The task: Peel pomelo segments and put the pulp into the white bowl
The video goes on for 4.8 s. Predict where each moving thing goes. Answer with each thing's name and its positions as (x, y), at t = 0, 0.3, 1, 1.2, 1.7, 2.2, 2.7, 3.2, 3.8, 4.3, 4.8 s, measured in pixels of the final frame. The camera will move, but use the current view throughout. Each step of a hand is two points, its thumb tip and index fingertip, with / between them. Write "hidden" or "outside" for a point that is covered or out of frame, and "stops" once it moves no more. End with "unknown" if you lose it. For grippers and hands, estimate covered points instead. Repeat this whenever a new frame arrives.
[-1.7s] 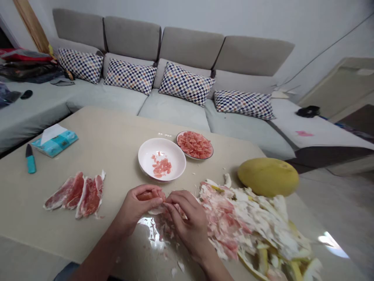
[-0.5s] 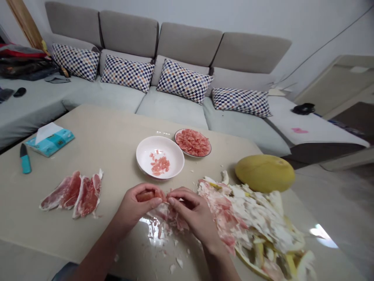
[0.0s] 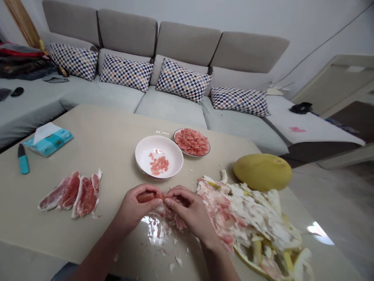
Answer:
pink pomelo segment: (152, 197) (148, 193) (148, 187) (149, 191) (149, 190) (153, 171) (152, 170) (148, 170) (146, 171) (146, 174) (139, 177)
left hand: (163, 200)/(160, 194) (157, 195)/(156, 190) (154, 190)/(153, 183) (157, 193)/(155, 186) (156, 191)/(155, 186) (151, 167)/(148, 162) (153, 171)/(150, 164) (149, 169)/(146, 163) (150, 170)/(146, 164) (145, 172)/(143, 165) (134, 164)/(140, 166)
right hand: (165, 199)/(166, 200) (173, 189)/(172, 188) (163, 178)/(154, 181) (156, 195)/(155, 189) (161, 189)/(159, 188) (162, 160)/(161, 159) (153, 170)/(153, 169) (152, 170)/(153, 168) (152, 172)/(152, 169) (159, 166)/(158, 164) (159, 168)/(156, 169)

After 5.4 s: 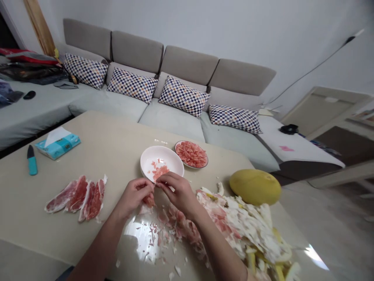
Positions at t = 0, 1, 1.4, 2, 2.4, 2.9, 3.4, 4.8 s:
pink pomelo segment: (147, 197) (141, 188) (136, 186) (135, 186) (135, 186) (134, 186) (133, 186) (146, 201)
left hand: (156, 185)/(153, 192) (146, 179)/(148, 181) (140, 173)/(139, 175) (137, 171)/(136, 175) (136, 171)/(136, 174) (135, 171)/(135, 174) (135, 171)/(135, 174) (154, 185)/(153, 192)
right hand: (160, 183)/(155, 184) (161, 185)/(157, 186) (159, 201)/(155, 202) (158, 200)/(155, 202) (151, 199)/(149, 202) (166, 175)/(159, 173) (141, 227)/(140, 231) (168, 176)/(167, 177)

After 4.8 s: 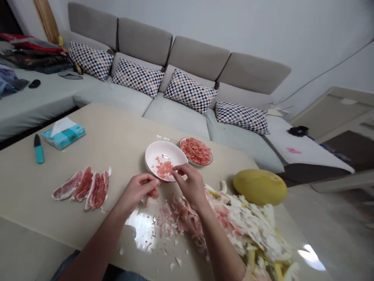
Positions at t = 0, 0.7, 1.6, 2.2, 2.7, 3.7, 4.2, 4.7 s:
pink pomelo segment: (151, 194) (176, 204) (172, 202) (172, 200) (171, 198) (170, 200) (169, 197) (165, 192)
left hand: (160, 179)/(158, 185) (180, 201)/(178, 197) (177, 195)/(178, 197) (179, 197)/(177, 194) (174, 191)/(174, 190) (175, 191)/(174, 191) (173, 193)/(173, 192) (168, 186)/(168, 184)
right hand: (174, 171)/(172, 172) (194, 216)/(189, 204) (185, 208)/(182, 218) (179, 207)/(178, 220) (177, 208)/(176, 216) (170, 220)/(167, 229) (196, 246)/(193, 251) unknown

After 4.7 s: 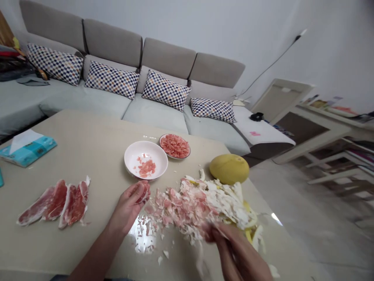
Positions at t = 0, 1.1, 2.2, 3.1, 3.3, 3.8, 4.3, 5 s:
pink pomelo segment: (143, 191) (150, 199) (151, 199) (146, 188) (146, 187) (143, 189) stops
left hand: (145, 185)/(147, 183) (160, 201)/(157, 197) (161, 203)/(158, 199) (150, 187)/(148, 191) (148, 187)/(148, 191) (151, 192)/(145, 185) (152, 193)/(147, 189) (148, 188)/(147, 183)

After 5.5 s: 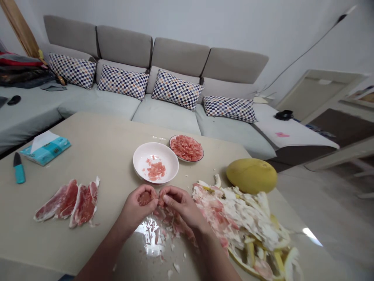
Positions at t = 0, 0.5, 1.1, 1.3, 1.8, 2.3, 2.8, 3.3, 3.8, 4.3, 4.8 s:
left hand: (161, 199)/(156, 198) (163, 205)/(157, 203) (160, 201)/(153, 200) (160, 199)/(153, 199) (157, 203)/(154, 200) (163, 207)/(155, 201) (159, 202)/(154, 197) (156, 204)/(158, 195) (156, 201)/(157, 193) (153, 199)/(154, 192) (158, 201)/(163, 199)
right hand: (164, 197)/(161, 199) (164, 197)/(162, 203) (170, 192)/(170, 197) (171, 183)/(169, 183) (157, 202)/(153, 198) (160, 207)/(159, 209) (167, 173)/(163, 171) (156, 199)/(156, 199) (160, 201)/(158, 198) (167, 198)/(165, 198) (164, 199)/(163, 200)

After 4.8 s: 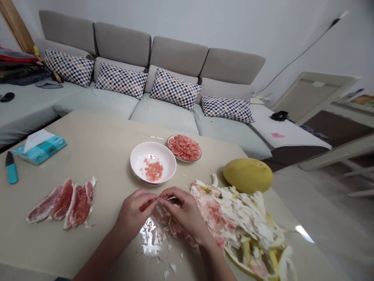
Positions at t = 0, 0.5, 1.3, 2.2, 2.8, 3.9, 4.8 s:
pink pomelo segment: (147, 204) (148, 208) (154, 208) (154, 201) (157, 203) (157, 200) (160, 204)
left hand: (155, 201)/(160, 199) (152, 203)/(156, 209) (158, 200)/(160, 204) (161, 204)/(156, 186) (165, 205)/(163, 196) (163, 204)/(158, 185) (165, 208)/(164, 202)
right hand: (161, 199)/(160, 200) (161, 202)/(158, 204) (170, 181)/(164, 183) (166, 202)/(163, 199) (168, 203)/(165, 205) (175, 203)/(177, 206) (167, 206)/(164, 206)

